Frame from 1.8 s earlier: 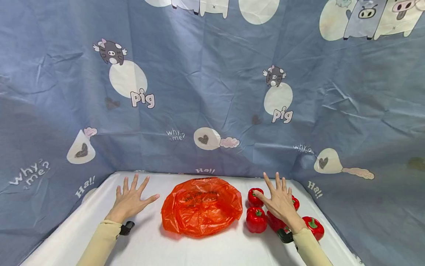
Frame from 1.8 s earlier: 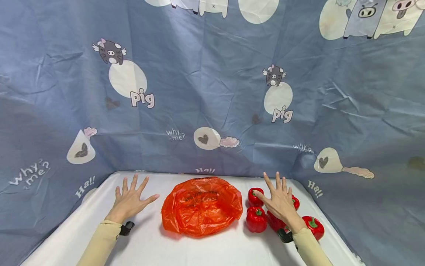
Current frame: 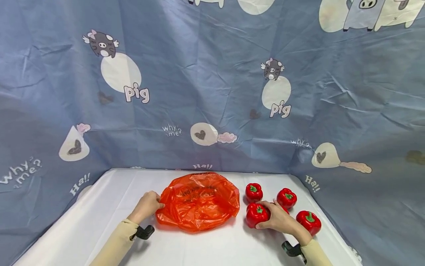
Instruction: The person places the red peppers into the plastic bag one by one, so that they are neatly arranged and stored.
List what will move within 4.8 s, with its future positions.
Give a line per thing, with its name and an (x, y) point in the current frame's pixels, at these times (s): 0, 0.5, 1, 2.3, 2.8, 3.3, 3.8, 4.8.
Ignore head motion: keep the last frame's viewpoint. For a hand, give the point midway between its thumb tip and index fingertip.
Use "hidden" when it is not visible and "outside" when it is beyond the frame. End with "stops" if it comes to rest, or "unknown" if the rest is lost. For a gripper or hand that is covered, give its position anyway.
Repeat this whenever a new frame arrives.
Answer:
red bell pepper: (257, 216) (257, 209) (260, 204) (260, 202) (242, 195) (219, 190) (195, 190) (183, 196)
right hand: (251, 214) (253, 206) (257, 200) (258, 198) (240, 192) (216, 186) (192, 187) (179, 192)

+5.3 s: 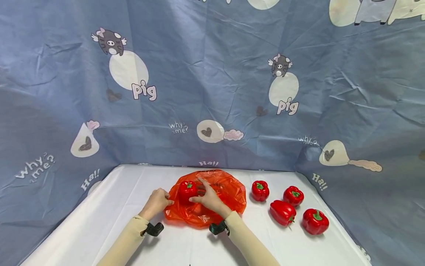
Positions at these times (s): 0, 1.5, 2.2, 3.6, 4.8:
right hand: (189, 187) (211, 208) (239, 216) (290, 208) (282, 216)

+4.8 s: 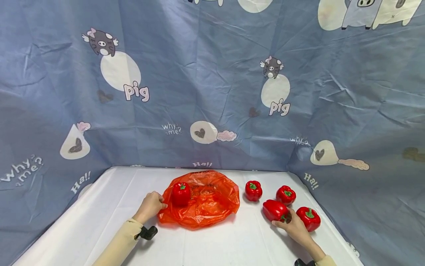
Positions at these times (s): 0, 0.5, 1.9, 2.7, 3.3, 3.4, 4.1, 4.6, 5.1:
elongated red bell pepper: (275, 211) (275, 210) (272, 205) (252, 197) (230, 190) (226, 189) (204, 187) (200, 189) (200, 190)
right hand: (275, 215) (275, 213) (273, 202) (252, 195) (230, 188) (226, 187) (202, 184) (197, 184) (196, 184)

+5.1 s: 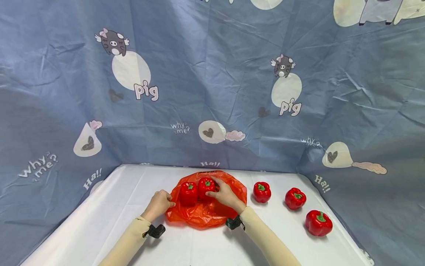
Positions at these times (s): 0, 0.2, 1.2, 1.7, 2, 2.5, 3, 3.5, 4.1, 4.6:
elongated red bell pepper: (207, 190) (207, 190) (208, 187) (210, 186) (210, 186) (217, 191) stops
right hand: (204, 184) (204, 184) (207, 184) (209, 183) (210, 183) (213, 190) (218, 202) (234, 212) (255, 205) (268, 188)

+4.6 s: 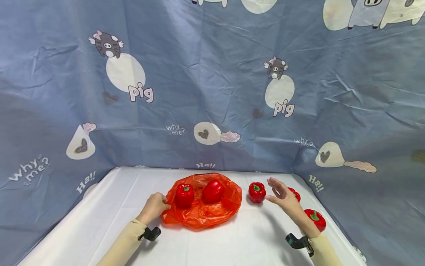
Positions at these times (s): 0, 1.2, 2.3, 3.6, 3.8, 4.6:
red bell pepper: (257, 192) (257, 193) (258, 192) (233, 181) (219, 187) (187, 209)
right hand: (263, 188) (258, 192) (256, 193) (230, 183) (216, 188) (186, 209)

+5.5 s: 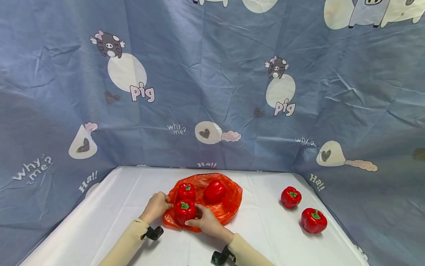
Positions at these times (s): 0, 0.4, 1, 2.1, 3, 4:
right hand: (183, 213) (184, 213) (187, 210) (199, 210) (241, 196) (284, 175)

